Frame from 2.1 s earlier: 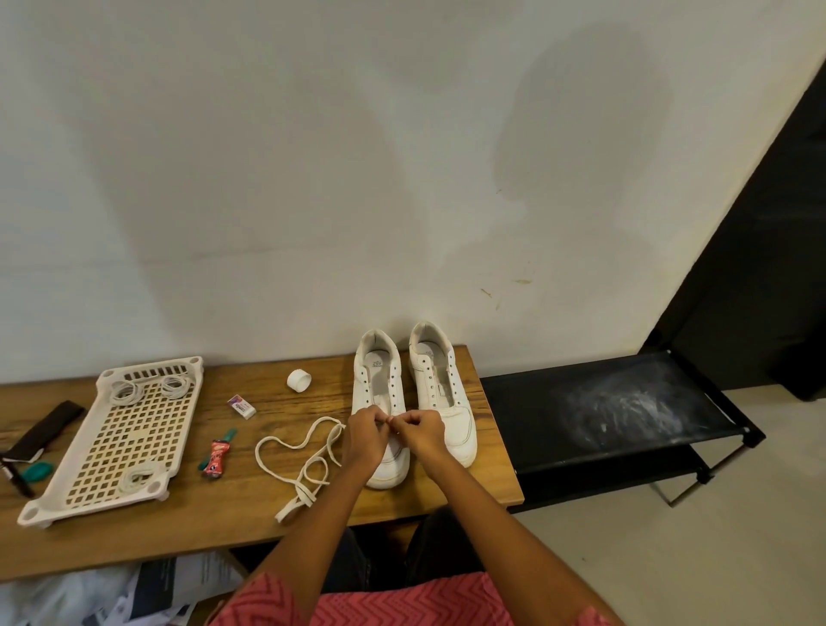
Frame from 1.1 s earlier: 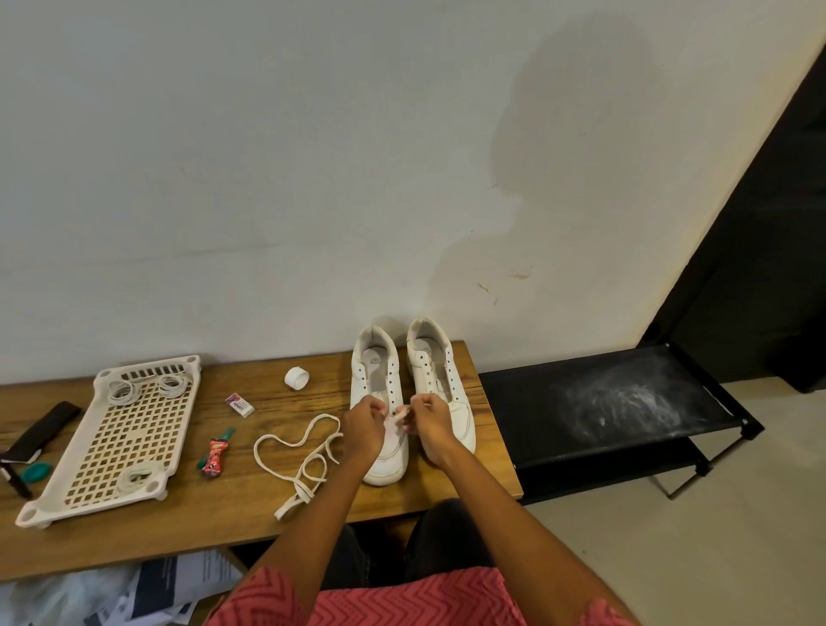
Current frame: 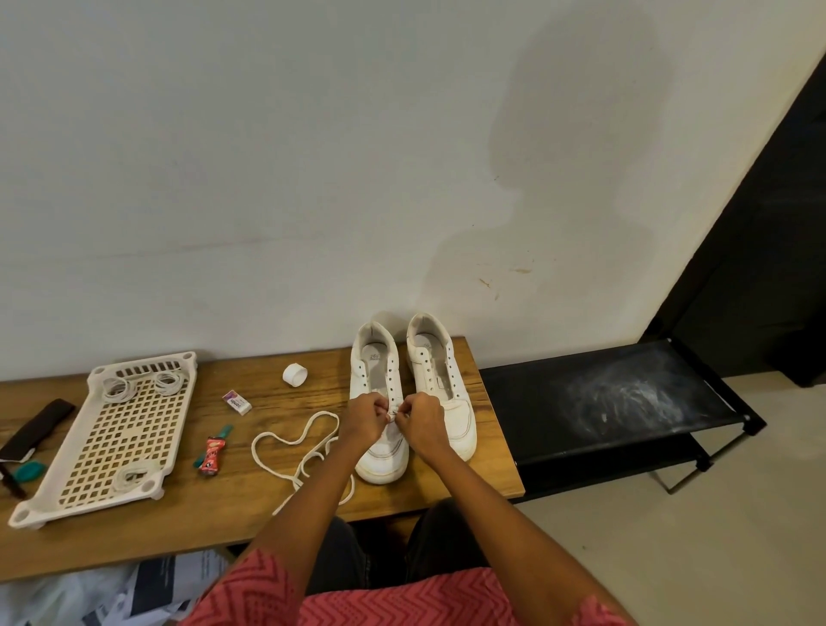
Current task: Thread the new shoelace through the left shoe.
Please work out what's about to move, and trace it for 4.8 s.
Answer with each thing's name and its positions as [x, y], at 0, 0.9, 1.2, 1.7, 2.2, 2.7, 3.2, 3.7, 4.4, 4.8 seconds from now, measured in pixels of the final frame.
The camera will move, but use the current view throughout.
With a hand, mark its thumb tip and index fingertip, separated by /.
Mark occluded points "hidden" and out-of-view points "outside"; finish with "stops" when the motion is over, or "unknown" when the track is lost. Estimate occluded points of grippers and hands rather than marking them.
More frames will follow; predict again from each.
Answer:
left hand: [384, 413]/[386, 407] [368, 391]/[375, 393] [367, 404]/[370, 393] [378, 406]/[386, 403] [378, 404]/[386, 406] [381, 402]/[382, 385] [382, 401]/[385, 397] [387, 400]/[391, 399] [392, 401]/[387, 389] [390, 401]/[385, 391]
right hand: [398, 411]/[400, 411] [389, 405]/[391, 403] [384, 403]/[397, 409] [394, 404]/[392, 412] [405, 418]/[399, 407] [386, 392]/[400, 401] [396, 402]/[396, 415] [395, 400]/[398, 414] [392, 408]/[397, 411] [396, 411]/[400, 405]

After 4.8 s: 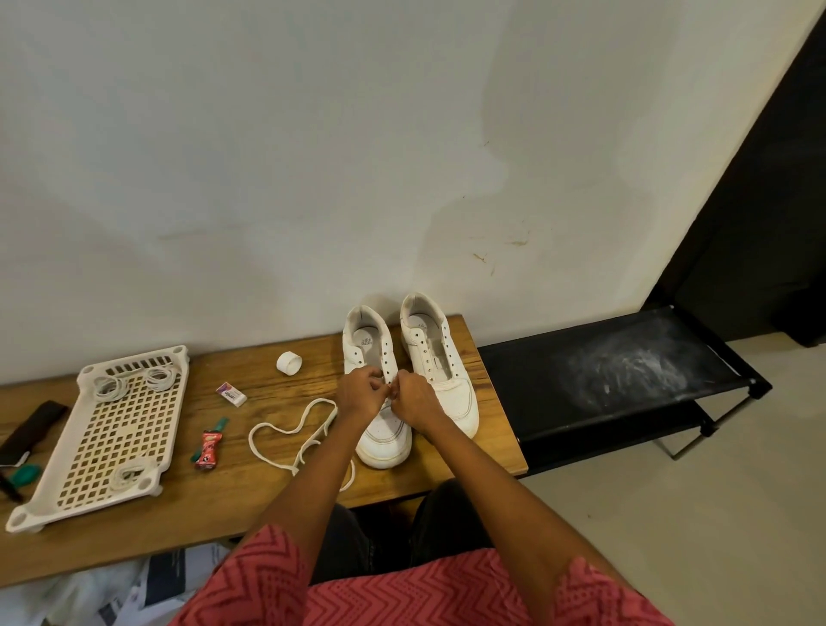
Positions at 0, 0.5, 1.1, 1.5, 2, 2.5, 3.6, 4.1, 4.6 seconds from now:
white shoelace: [302, 444] [302, 445] [303, 442] [308, 442] [407, 391] [395, 394] [311, 403] [332, 438] [302, 456]
left hand: [387, 385]/[381, 375] [388, 384]/[383, 377] [388, 384]/[383, 377] [388, 383]/[383, 377] [378, 407]/[370, 385] [380, 416]/[373, 392] [238, 430]/[234, 412] [342, 410]/[343, 410] [410, 417]/[383, 385]
right hand: [393, 394]/[397, 388] [394, 391]/[395, 390] [465, 340]/[463, 336] [520, 322]/[522, 316] [455, 308]/[460, 301] [403, 384]/[411, 393] [414, 364]/[410, 374] [407, 364]/[420, 366] [393, 394]/[404, 393]

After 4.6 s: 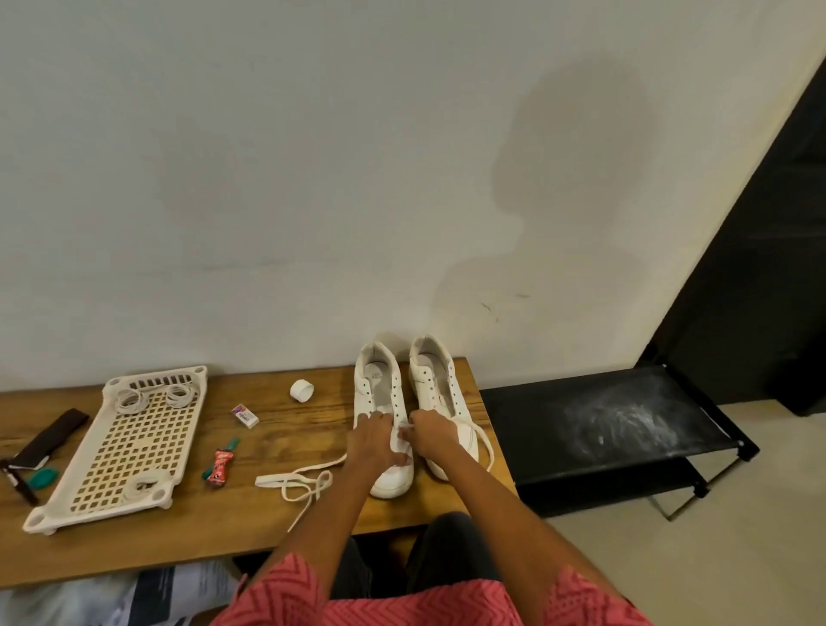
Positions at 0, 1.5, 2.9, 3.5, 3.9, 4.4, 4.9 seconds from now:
white shoelace: [310, 480] [340, 457] [411, 410] [407, 422] [462, 446] [457, 429] [454, 427]
left hand: [415, 450]/[391, 417] [367, 419]/[366, 421] [350, 419]/[353, 431] [379, 409]/[371, 396] [376, 427]/[363, 418] [369, 424]/[366, 430] [366, 425]/[365, 427]
right hand: [400, 427]/[410, 427] [364, 439]/[362, 419] [434, 349]/[427, 371] [378, 410]/[380, 407] [392, 408]/[394, 411] [387, 422]/[386, 422] [380, 427]/[380, 427]

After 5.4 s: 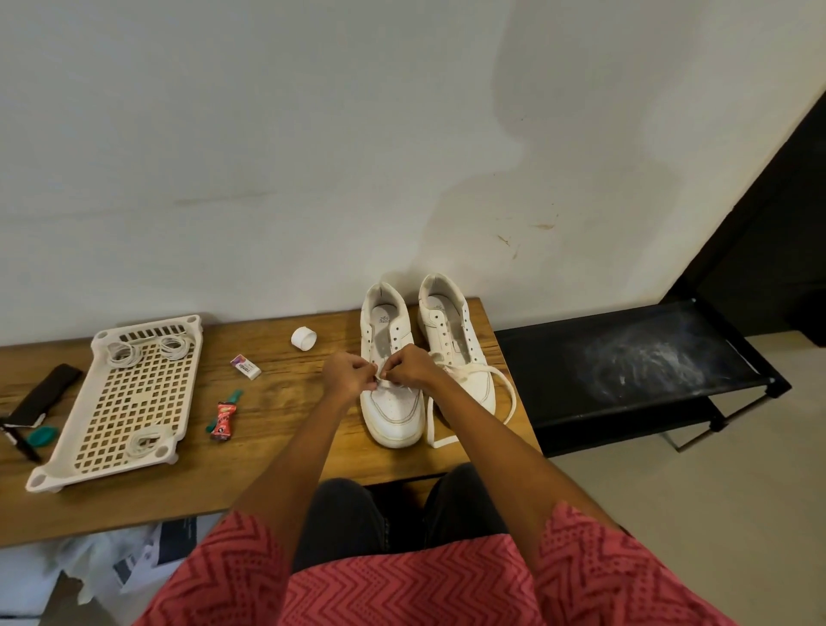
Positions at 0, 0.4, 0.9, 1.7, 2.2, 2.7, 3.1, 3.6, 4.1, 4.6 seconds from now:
white shoelace: [465, 377] [464, 376] [463, 376] [372, 400] [385, 400] [343, 389] [400, 390] [359, 386] [311, 408] [358, 393]
white sneaker: [390, 364] [390, 364] [390, 364] [364, 381] [370, 377] [394, 374] stops
left hand: [372, 372]/[373, 375] [378, 386]/[374, 380] [365, 383]/[365, 391] [248, 328]/[270, 334] [332, 385]/[328, 382] [214, 383]/[204, 383] [391, 386]/[374, 384] [258, 395]/[246, 392] [388, 386]/[378, 382] [332, 395]/[324, 387]
right hand: [385, 378]/[384, 379] [386, 375]/[384, 385] [393, 375]/[384, 365] [387, 362]/[400, 362] [382, 354]/[398, 359] [408, 352]/[418, 350] [404, 355]/[420, 364] [422, 355]/[427, 356] [416, 354]/[424, 357] [414, 353]/[423, 362]

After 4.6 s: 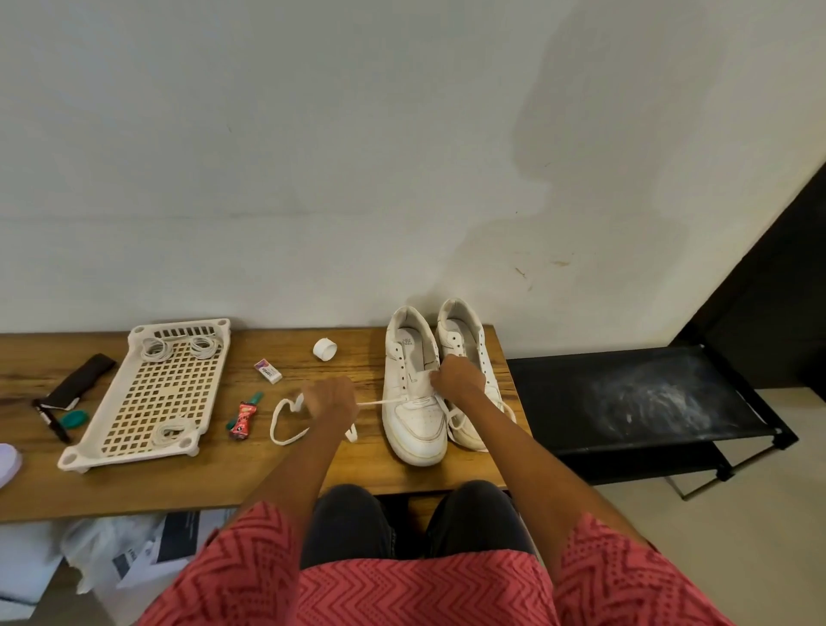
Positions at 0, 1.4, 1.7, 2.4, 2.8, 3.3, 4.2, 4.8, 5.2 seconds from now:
white shoelace: [374, 403] [416, 225] [405, 194] [432, 137] [432, 178] [453, 160] [456, 184] [436, 435] [439, 433]
left hand: [350, 402]/[342, 394] outside outside outside outside outside outside [386, 330]/[380, 299] [429, 386]/[418, 386]
right hand: [431, 368]/[439, 377] outside/[447, 4] outside outside outside outside outside [438, 349]/[443, 357] [422, 404]/[433, 403]

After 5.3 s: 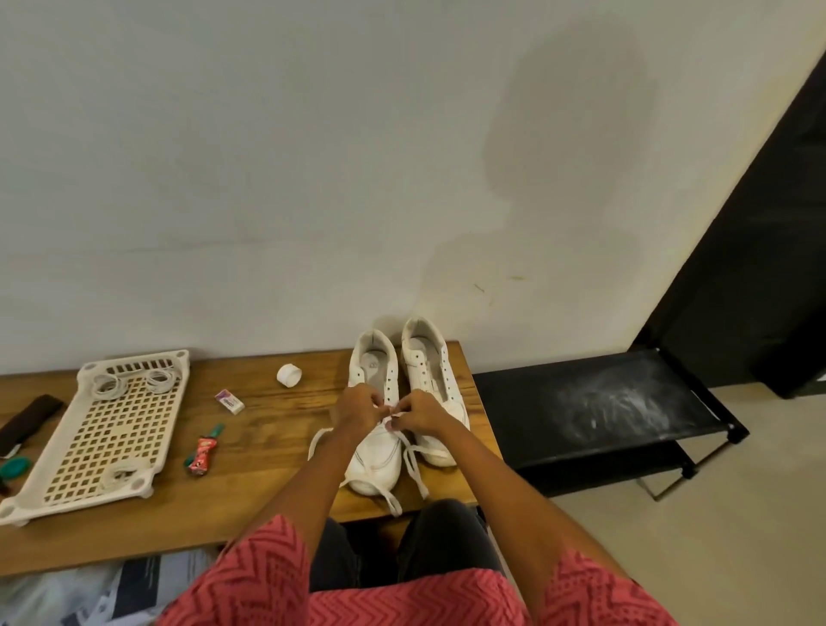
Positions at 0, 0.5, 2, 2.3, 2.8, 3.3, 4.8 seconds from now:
white shoelace: [404, 454] [416, 448] [347, 162] [346, 164] [349, 161] [345, 168] [376, 201]
left hand: [392, 407]/[382, 408] [392, 403]/[382, 405] outside outside outside outside [365, 417]/[348, 411]
right hand: [389, 429]/[397, 429] [426, 426]/[432, 427] outside outside outside outside outside

